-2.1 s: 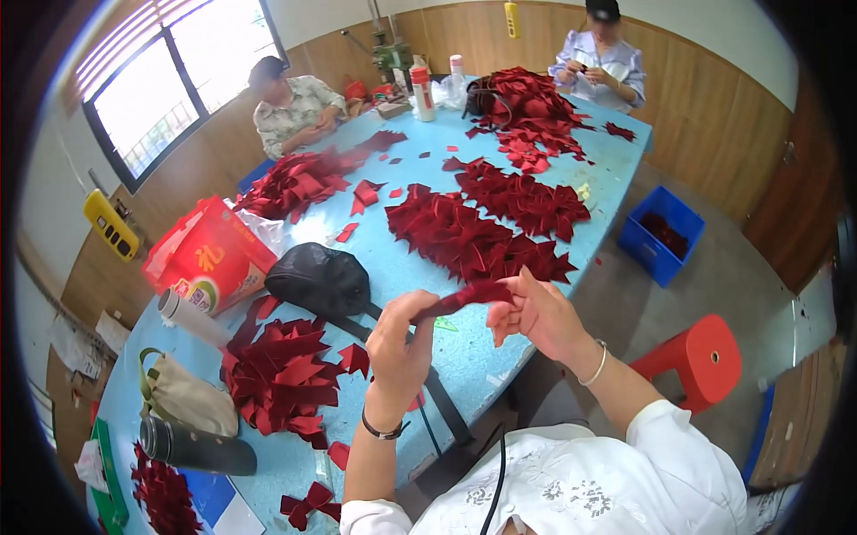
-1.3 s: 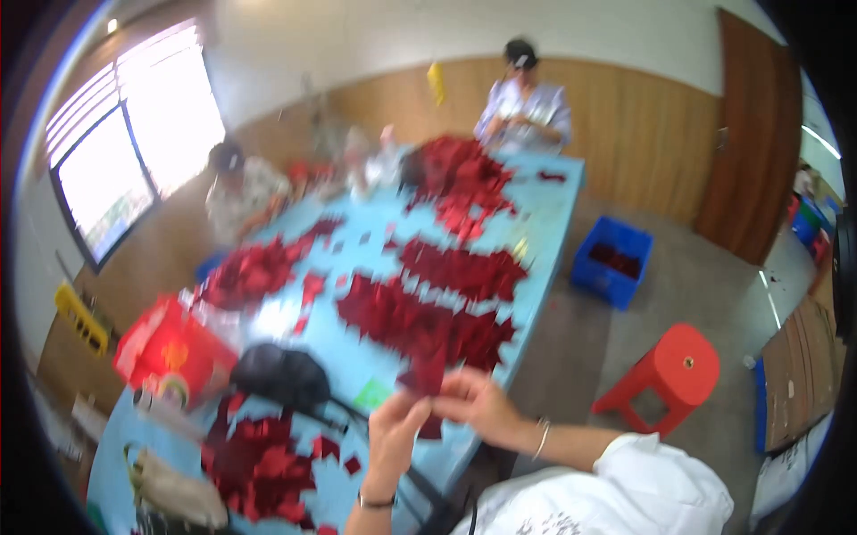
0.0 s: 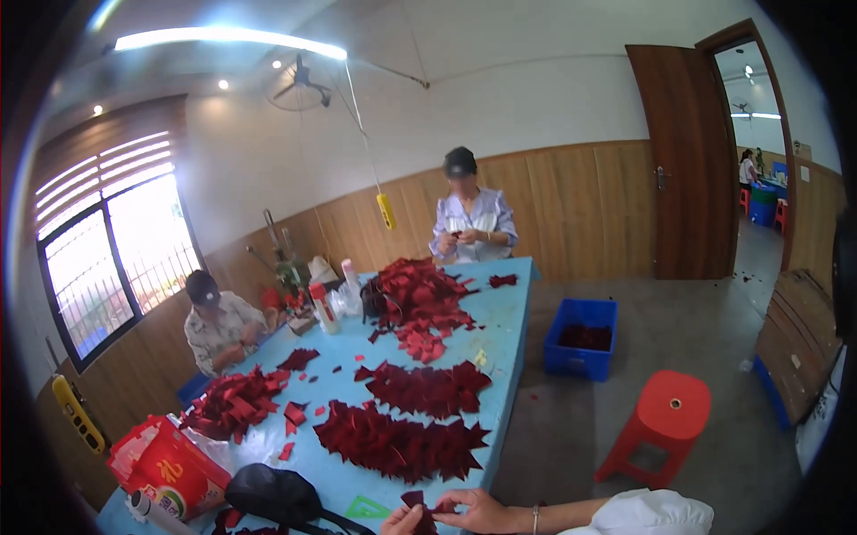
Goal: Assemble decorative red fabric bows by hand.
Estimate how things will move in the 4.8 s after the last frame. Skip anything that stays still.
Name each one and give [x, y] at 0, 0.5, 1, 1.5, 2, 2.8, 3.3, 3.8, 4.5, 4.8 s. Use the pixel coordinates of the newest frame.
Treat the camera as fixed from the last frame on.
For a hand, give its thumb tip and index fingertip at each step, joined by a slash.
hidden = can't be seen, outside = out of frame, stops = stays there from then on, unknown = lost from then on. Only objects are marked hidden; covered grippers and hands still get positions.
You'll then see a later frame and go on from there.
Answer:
dark red fabric bow: [423, 515] [432, 516] [431, 519] [444, 525] [455, 532] [441, 534] [421, 513] [431, 524] [438, 517] [427, 527]
left hand: [413, 505]/[420, 511] [425, 504]/[431, 509] [422, 510]/[431, 514] [453, 531]/outside [461, 533]/outside [429, 523]/[432, 520] [402, 512]/[403, 509] [417, 513]/[420, 509] [428, 511]/[427, 511] [409, 516]/[415, 520]
right hand: [431, 518]/[437, 508] [450, 491]/[445, 488] [435, 504]/[426, 498] [449, 524]/[442, 519] [456, 527]/[450, 521] [439, 533]/[430, 513] [419, 507]/[416, 495] [431, 512]/[424, 503] [442, 508]/[433, 497] [428, 522]/[420, 507]

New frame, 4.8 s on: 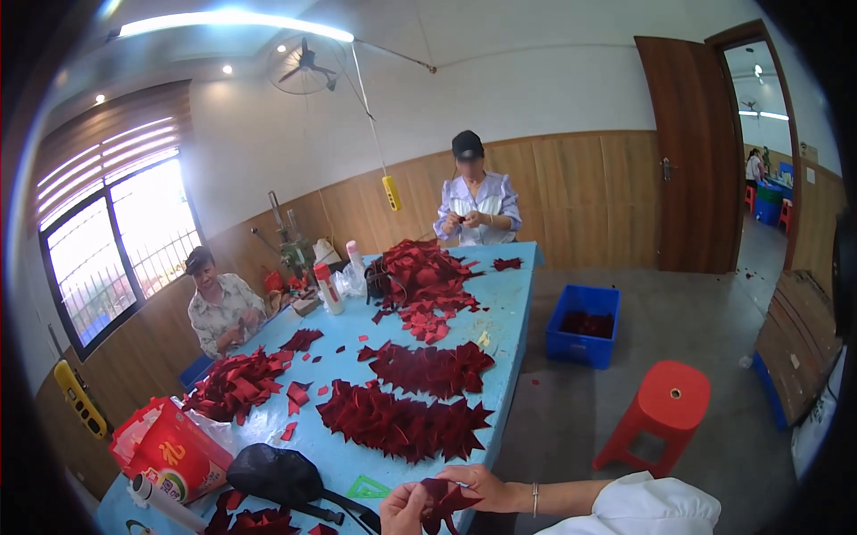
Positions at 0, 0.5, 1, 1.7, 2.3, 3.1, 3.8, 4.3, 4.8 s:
dark red fabric bow: [443, 502] [469, 504] [464, 513] outside [457, 474] [449, 480] [457, 483] [455, 492] [458, 500]
left hand: [426, 489]/[431, 493] [464, 494]/[467, 496] [468, 517]/[469, 520] outside [438, 497]/[430, 476] [424, 485]/[422, 473] [444, 488]/[444, 480] [450, 489]/[453, 485] [455, 493]/[455, 505]
right hand: [444, 497]/[436, 481] [461, 501]/[453, 480] [463, 509]/[456, 501] [472, 530]/[466, 525] [463, 453]/[457, 448] [461, 467]/[457, 461] [460, 468]/[456, 462] [449, 482]/[446, 473] [453, 484]/[449, 477]

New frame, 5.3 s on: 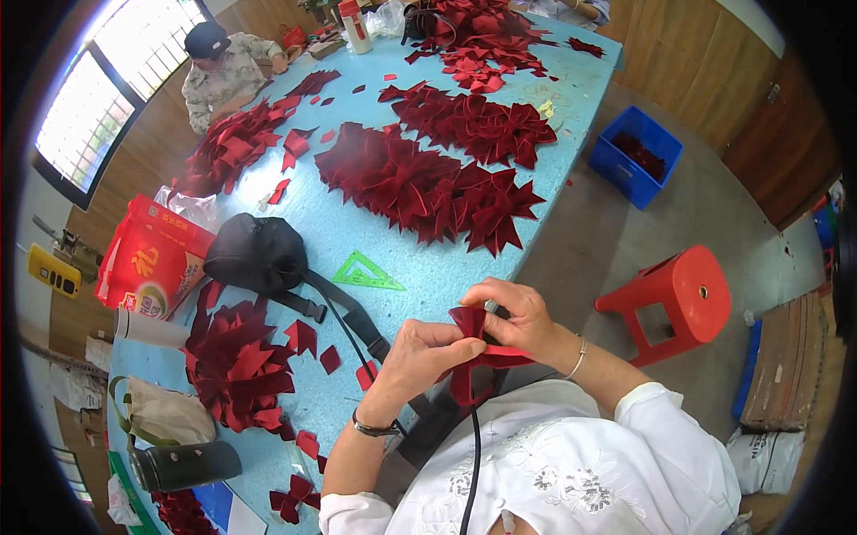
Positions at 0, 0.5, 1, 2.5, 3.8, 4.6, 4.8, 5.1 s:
dark red fabric bow: [478, 353] [478, 352] [484, 354] [480, 330] [383, 503] [376, 490] [367, 489] [390, 485]
left hand: [480, 343]/[471, 357] [477, 344]/[469, 353] [491, 345]/[478, 359] [460, 320]/[459, 314] [364, 505]/[364, 499] [369, 497]/[358, 490] [351, 486]/[345, 482] [358, 476]/[359, 471]
right hand: [474, 315]/[468, 302] [480, 324]/[486, 313] [480, 326]/[488, 316] [485, 303]/[494, 297] [407, 471]/[394, 480] [404, 460]/[391, 475] [388, 452]/[375, 469] [398, 444]/[387, 457]

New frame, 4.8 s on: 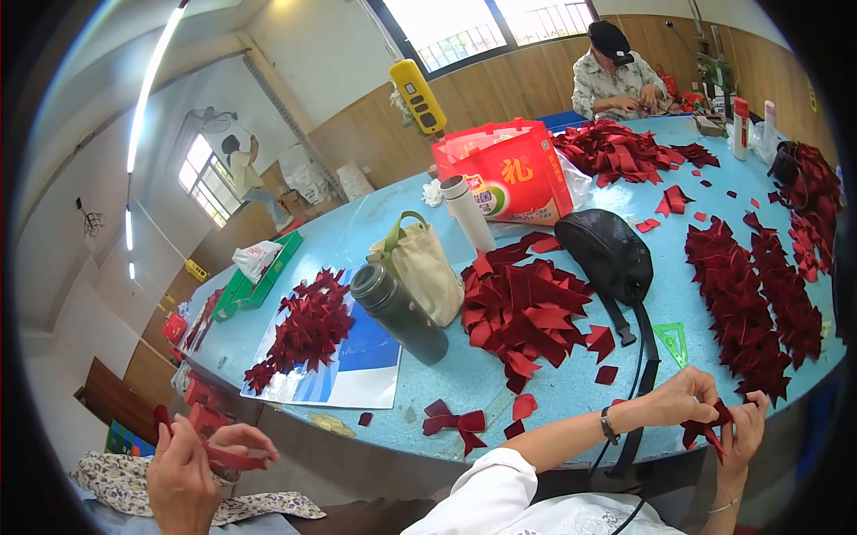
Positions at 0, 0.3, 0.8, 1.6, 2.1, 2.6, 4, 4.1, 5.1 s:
dark red fabric bow: [706, 427] [725, 428] [753, 368] [760, 376] [756, 376] [753, 380] [751, 378] [752, 378] [748, 387]
left hand: [710, 416]/[702, 415] [726, 410]/[720, 411] [752, 346]/[748, 349] [755, 351]/[754, 338] [754, 361]/[757, 344] [751, 358]/[755, 349] [747, 376]/[746, 374] [747, 375]/[746, 374] [746, 391]/[750, 384]
right hand: [732, 414]/[733, 413] [742, 412]/[746, 408] [759, 385]/[764, 369] [760, 374]/[757, 371] [753, 378]/[751, 378] [746, 384]/[746, 382] [758, 375]/[760, 369] [759, 374]/[763, 366] [751, 386]/[751, 389]

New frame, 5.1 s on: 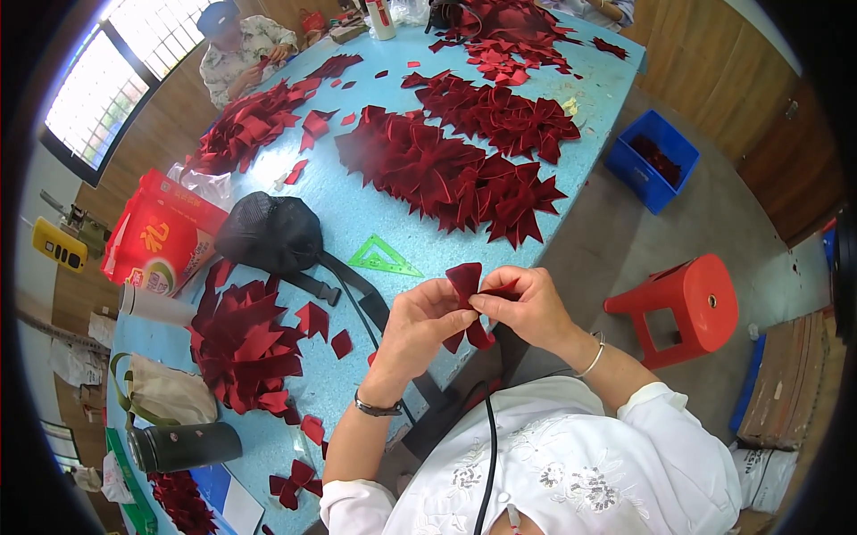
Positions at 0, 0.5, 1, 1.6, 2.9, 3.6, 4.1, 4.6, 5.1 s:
dark red fabric bow: [470, 305] [480, 311] [468, 302] [464, 315] [464, 411] [373, 478] [187, 362] [300, 507] outside
left hand: [471, 314]/[473, 295] [484, 309]/[486, 290] [461, 300]/[466, 290] [469, 310]/[470, 302] [473, 402]/[455, 404] [381, 486]/[369, 481] [173, 353]/[181, 357] [264, 501]/[276, 492] outside
right hand: [474, 302]/[480, 302] [489, 284]/[490, 298] [521, 257]/[515, 268] [484, 256]/[483, 249] [435, 373]/[450, 359] [328, 406]/[334, 386] [180, 306]/[187, 301] [299, 506]/[287, 478] outside

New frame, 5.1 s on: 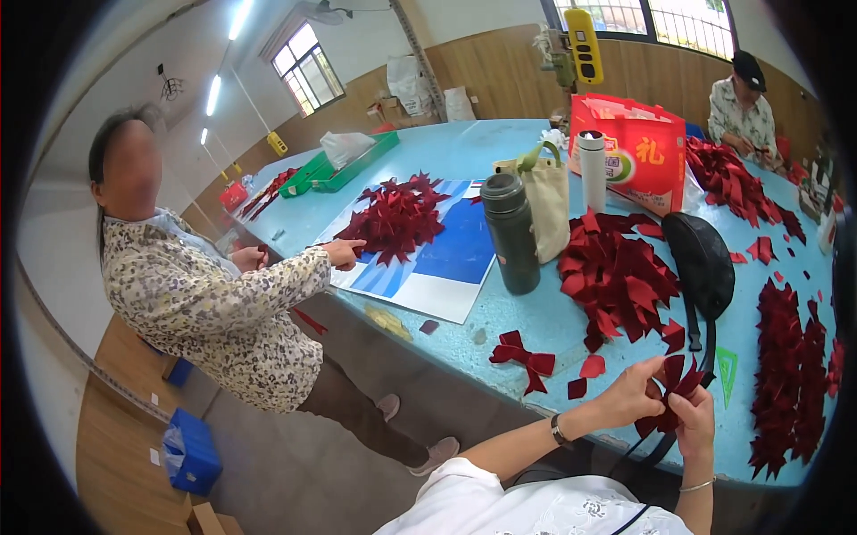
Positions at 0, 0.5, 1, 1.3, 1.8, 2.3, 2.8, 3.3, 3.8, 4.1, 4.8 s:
dark red fabric bow: [671, 396] [634, 351] [667, 418] [678, 345] [811, 365] [739, 426] [663, 504] [718, 437] [748, 381] [735, 408] [677, 490]
left hand: [660, 406]/[676, 375] [607, 374]/[613, 357] [638, 399]/[642, 392] [644, 339]/[647, 335] [736, 356]/[734, 349] [698, 431]/[700, 413] [622, 489]/[635, 476] [655, 465]/[676, 445] [726, 377]/[726, 371] [664, 382]/[666, 372] [655, 486]/[657, 480]
right hand: [674, 397]/[671, 378] [627, 361]/[628, 352] [668, 403]/[666, 398] [663, 347]/[667, 336] [826, 350]/[826, 342] [744, 420]/[749, 395] [661, 523]/[661, 519] [648, 505]/[639, 487] [752, 388]/[752, 379] [787, 377]/[782, 363] [679, 491]/[679, 481]

